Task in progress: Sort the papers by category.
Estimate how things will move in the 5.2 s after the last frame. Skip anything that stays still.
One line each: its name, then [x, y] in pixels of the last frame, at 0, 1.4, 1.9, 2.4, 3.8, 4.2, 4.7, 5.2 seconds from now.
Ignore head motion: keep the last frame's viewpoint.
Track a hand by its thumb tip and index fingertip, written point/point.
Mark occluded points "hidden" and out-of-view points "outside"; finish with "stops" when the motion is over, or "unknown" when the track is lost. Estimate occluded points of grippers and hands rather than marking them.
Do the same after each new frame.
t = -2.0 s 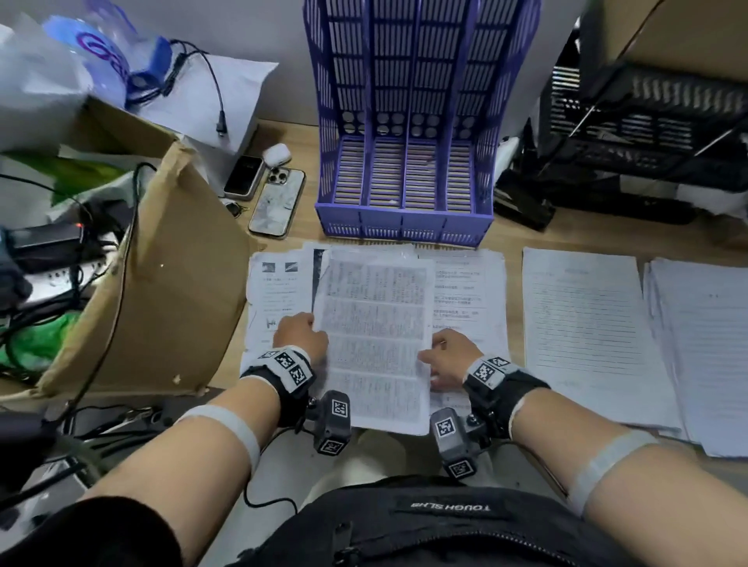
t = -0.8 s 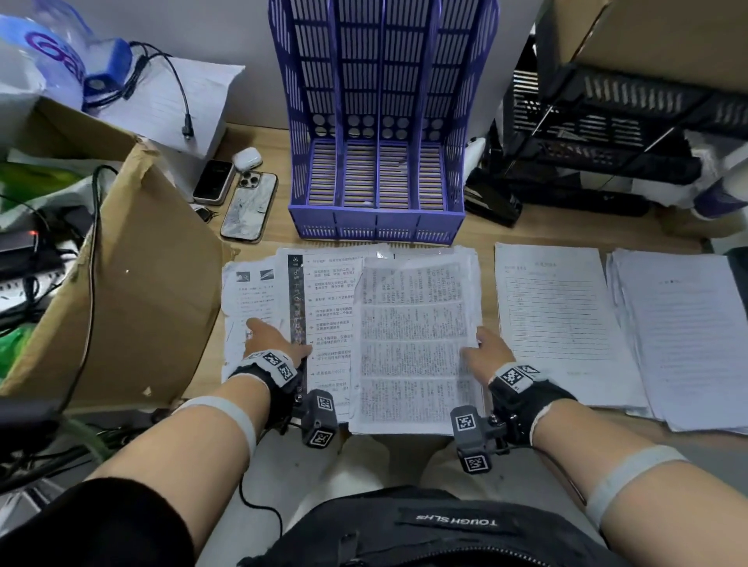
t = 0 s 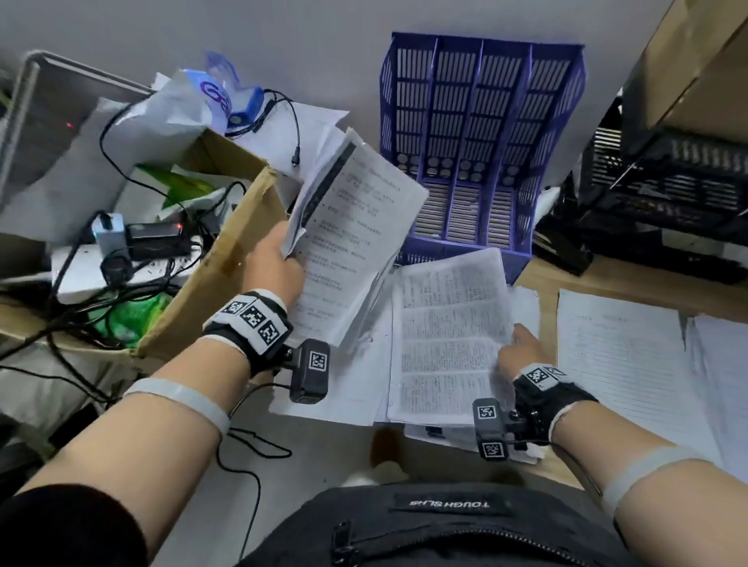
densely printed text papers: [451, 339] [322, 297] stops
printed papers with black stripe: [348, 240] [403, 314] [412, 350] [432, 352] [449, 354] [441, 359] [440, 379] [480, 372]
sheets with printed table: hidden hidden hidden hidden [372, 288] [372, 288] [372, 288] [406, 313]
left hand: [286, 259]/[306, 229] [379, 316]/[374, 305] [364, 340]/[367, 345] [365, 327]/[366, 342] [382, 335]/[368, 300] [394, 344]/[393, 339] [384, 348]/[393, 347] [387, 336]/[389, 335]
right hand: [516, 354]/[507, 346] [441, 312]/[444, 324] [459, 362]/[451, 360] [495, 367]/[482, 365] [510, 369]/[510, 371] [489, 383]/[496, 376] [482, 370]/[493, 374] [525, 376]/[525, 367]

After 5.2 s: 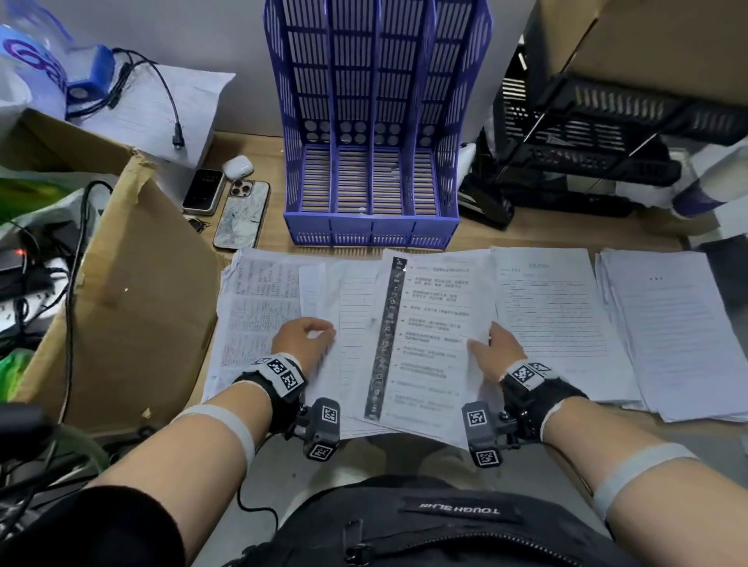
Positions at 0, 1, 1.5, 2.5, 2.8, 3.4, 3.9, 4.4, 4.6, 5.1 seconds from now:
sheets with printed table: [351, 333] [326, 305] [449, 328] [491, 342] [464, 318] [447, 303] [437, 294] [432, 301] [433, 301] [443, 293]
left hand: [329, 330]/[331, 328] [277, 304]/[282, 290] [371, 314]/[374, 314] [429, 263]/[429, 262] [390, 254]/[396, 255] [361, 277]/[366, 260] [344, 309]/[324, 319] [346, 306]/[340, 295] [348, 294]/[343, 293] [376, 293]/[388, 300]
right hand: [471, 340]/[468, 330] [453, 303]/[461, 303] [491, 340]/[488, 327] [496, 271]/[493, 263] [506, 309]/[521, 292] [504, 321]/[501, 317] [516, 326]/[507, 322] [510, 336]/[504, 332] [514, 329]/[508, 335] [495, 328]/[484, 370]

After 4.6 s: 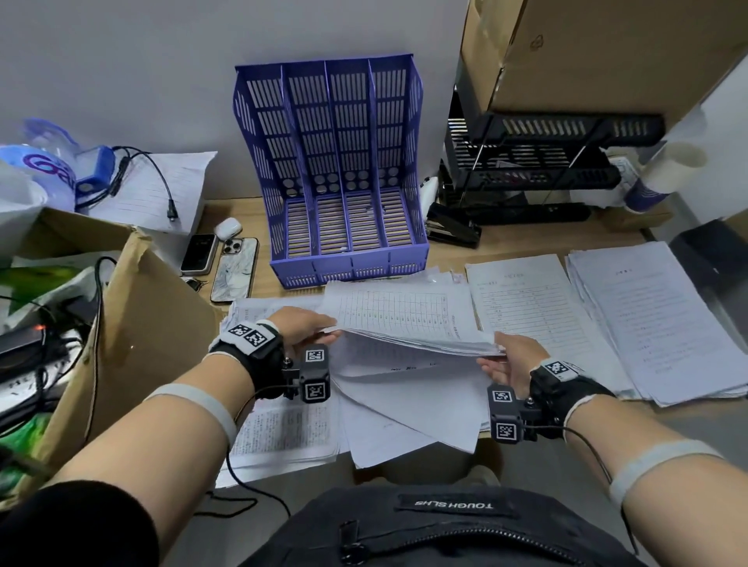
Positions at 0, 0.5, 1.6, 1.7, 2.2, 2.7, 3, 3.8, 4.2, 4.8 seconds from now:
sheets with printed table: [407, 318] [413, 310] [559, 291] [567, 296] stops
handwritten sheets with bold marks: hidden hidden hidden hidden [406, 366] [417, 330] [483, 302] [672, 317] [664, 312] hidden
faintly printed form sheets: hidden hidden hidden hidden hidden [390, 419] [390, 419] [390, 419] [390, 419] [404, 362]
left hand: [334, 325]/[330, 325] [358, 320]/[370, 325] [493, 330]/[487, 329] [458, 332]/[455, 331] [342, 371]/[331, 372] [360, 304]/[365, 299] [428, 270]/[427, 271] [522, 323]/[516, 308] [520, 324]/[511, 316] [341, 373]/[335, 364]
right hand: [495, 336]/[492, 343] [474, 337]/[475, 379] [605, 312]/[611, 292] [603, 319]/[616, 298] [458, 332]/[452, 313] [460, 335]/[460, 325] [542, 320]/[536, 309] outside/[735, 338] [676, 319]/[685, 298] [458, 366]/[456, 351]

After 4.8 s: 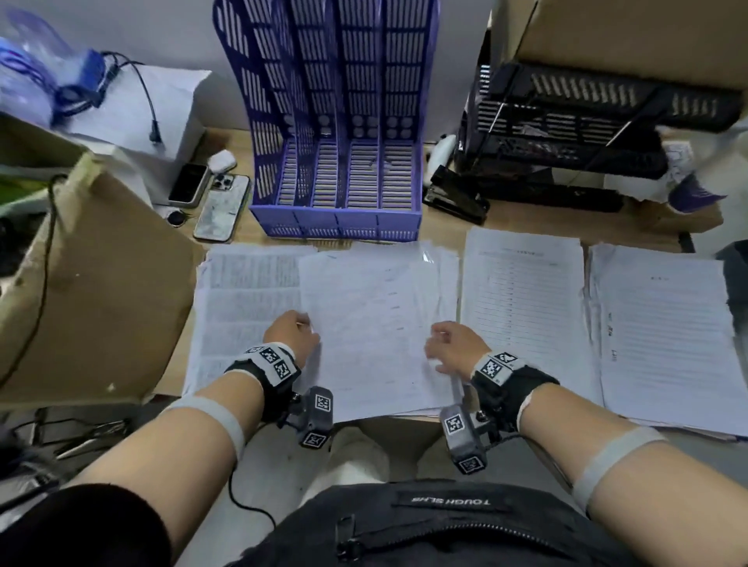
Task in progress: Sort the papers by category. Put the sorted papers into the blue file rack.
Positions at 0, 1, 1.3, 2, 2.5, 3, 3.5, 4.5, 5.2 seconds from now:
faintly printed form sheets: [372, 333] [379, 310] [378, 263] [372, 300] [464, 309] [534, 310] hidden hidden hidden
stack of printed forms: hidden hidden hidden hidden hidden hidden [560, 312] [561, 252] [59, 49]
left hand: [308, 331]/[306, 321] [336, 279]/[297, 221] [363, 253]/[372, 244] [332, 307]/[330, 303] [411, 311]/[418, 303] [489, 314]/[481, 294] [497, 316]/[470, 298] [486, 260]/[472, 272] [203, 170]/[212, 176]
right hand: [426, 348]/[431, 331] [452, 295]/[432, 291] [421, 232]/[405, 230] [418, 316]/[416, 314] [525, 319]/[523, 322] [594, 322]/[594, 320] [575, 336]/[578, 319] [585, 291]/[577, 306] [258, 157]/[295, 119]

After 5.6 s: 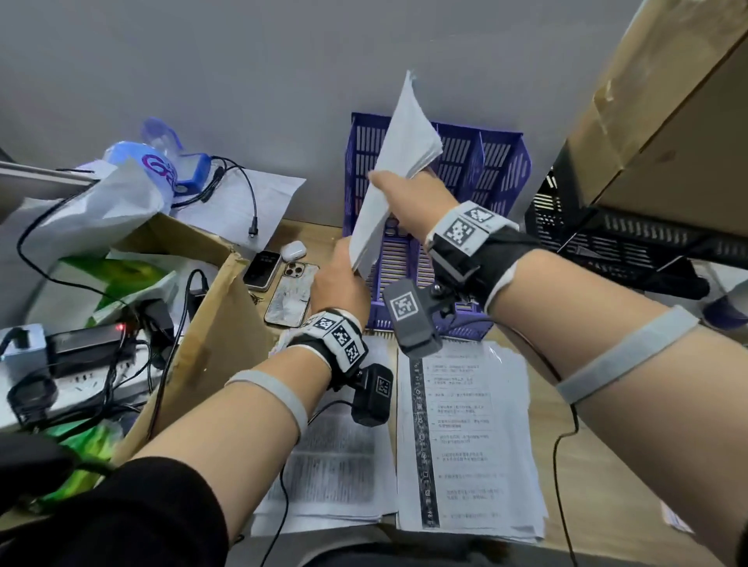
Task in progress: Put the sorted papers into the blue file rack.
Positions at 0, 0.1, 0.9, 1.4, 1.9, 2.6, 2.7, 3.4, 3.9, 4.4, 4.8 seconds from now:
densely printed text papers: [333, 444] [333, 444] [333, 444] [333, 444] [336, 430] [393, 327] [415, 298] [512, 241] [464, 198] [409, 188] [425, 203]
stack of printed forms: [392, 170] [389, 169] [376, 193] [375, 238] [375, 238] [375, 238] [375, 238] [375, 238] [368, 207] [351, 213] [376, 222]
left hand: [355, 270]/[360, 242] [359, 276]/[360, 235] [357, 279]/[360, 277] [300, 401]/[278, 380] [303, 414]/[292, 418] [379, 337]/[385, 323] [399, 318]/[400, 317] [480, 306]/[477, 297] [386, 302]/[371, 261] [368, 295]/[344, 253] [387, 377]/[385, 372]
right hand: [364, 169]/[380, 183] [385, 176]/[389, 172] [378, 218]/[369, 210] [379, 398]/[386, 395] [381, 412]/[389, 408] [380, 363]/[408, 317] [366, 368]/[392, 306] [457, 310]/[448, 308] [454, 262]/[449, 266] [402, 240]/[407, 225] [454, 308]/[450, 318]

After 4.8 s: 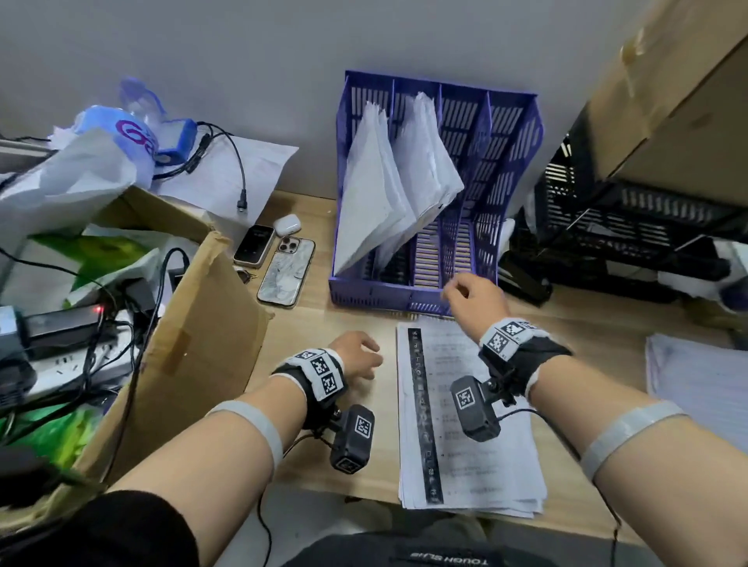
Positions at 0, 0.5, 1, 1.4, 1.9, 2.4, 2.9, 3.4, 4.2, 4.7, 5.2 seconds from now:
printed papers with black stripe: [470, 415] [474, 408] [492, 392] [540, 321] [597, 272] [540, 207] [476, 149] [450, 193] [463, 244] stops
stack of handwritten papers: [699, 386] [699, 386] [699, 386] [699, 386] [699, 386] [699, 386] [699, 386] [699, 386] outside outside [683, 391]
left hand: [379, 358]/[377, 352] [439, 394]/[415, 368] [451, 390]/[448, 365] [496, 330]/[486, 339] [494, 321]/[548, 274] [446, 249]/[446, 234] [412, 255]/[396, 222] [434, 281]/[426, 282] [699, 430]/[660, 409] [686, 429]/[678, 421] [586, 405]/[572, 392]
right hand: [449, 288]/[444, 299] [506, 408]/[515, 398] [524, 391]/[521, 377] [543, 344]/[554, 330] [477, 331]/[485, 316] [501, 293]/[484, 310] [451, 221]/[456, 210] [446, 232]/[452, 233] outside outside [648, 406]/[660, 383]

